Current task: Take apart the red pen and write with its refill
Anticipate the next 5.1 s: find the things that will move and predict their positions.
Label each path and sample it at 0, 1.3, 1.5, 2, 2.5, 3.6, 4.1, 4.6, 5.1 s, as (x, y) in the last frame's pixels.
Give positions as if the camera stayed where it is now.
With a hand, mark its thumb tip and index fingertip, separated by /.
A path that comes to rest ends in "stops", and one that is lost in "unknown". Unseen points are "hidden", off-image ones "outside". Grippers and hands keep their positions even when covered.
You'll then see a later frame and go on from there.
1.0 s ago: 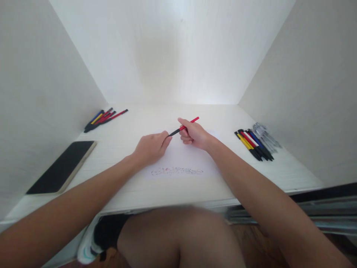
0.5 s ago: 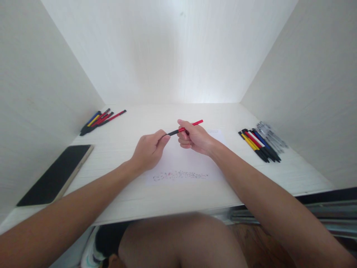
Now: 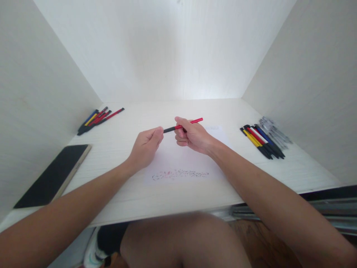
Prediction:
red pen barrel: (190, 124) (178, 127) (178, 127) (179, 132) (178, 132) (178, 126) (178, 128) (180, 130) (182, 130)
black pen grip section: (169, 130) (159, 130) (161, 130) (161, 131) (159, 133) (159, 128) (159, 126) (145, 121) (144, 127)
left hand: (163, 127)/(156, 145) (157, 132)/(155, 139) (156, 132)/(154, 142) (158, 131)/(157, 139) (158, 132)/(152, 145) (156, 125)/(155, 142) (156, 130)/(155, 136) (144, 121)/(146, 122) (146, 126)/(144, 125)
right hand: (173, 117)/(187, 133) (182, 122)/(184, 131) (183, 124)/(184, 130) (178, 126)/(180, 132) (176, 135)/(175, 137) (183, 126)/(185, 126) (180, 128)/(181, 130) (181, 134)/(181, 133) (183, 133)/(183, 132)

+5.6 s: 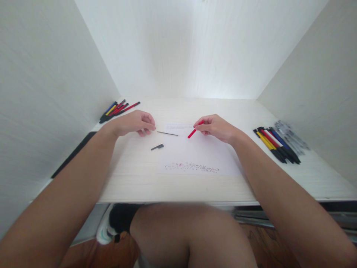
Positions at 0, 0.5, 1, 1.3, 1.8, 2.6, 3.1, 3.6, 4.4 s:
red pen barrel: (195, 130) (189, 128) (178, 137) (177, 141) stops
black pen grip section: (155, 124) (150, 127) (143, 139) (143, 139) hidden hidden hidden hidden hidden
thin pen refill: (167, 133) (167, 133) (167, 133) (169, 134) (184, 125) (197, 121) (197, 113) (193, 117) (195, 120)
left hand: (156, 131)/(153, 130) (152, 136)/(155, 132) (151, 135)/(153, 133) (160, 132)/(160, 134) (174, 128)/(175, 130) (170, 130)/(173, 134) (173, 133)/(174, 136) stops
right hand: (195, 129)/(195, 130) (188, 124)/(189, 127) (181, 137)/(181, 138) (180, 136)/(180, 136) (184, 127)/(183, 125) (194, 121)/(194, 121) (190, 118)/(192, 122) (187, 123)/(188, 125) (186, 125)/(190, 127)

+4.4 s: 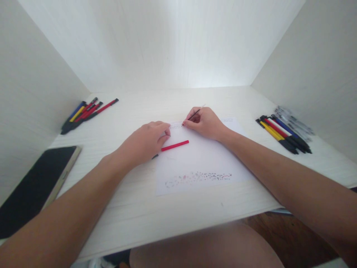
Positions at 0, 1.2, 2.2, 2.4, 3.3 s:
thin pen refill: (192, 116) (194, 116) (194, 115) (195, 116) (205, 106)
right hand: (182, 123)/(187, 125) (184, 124)/(187, 125) (185, 124)/(189, 124) (186, 123)/(189, 123) (191, 112)/(194, 113)

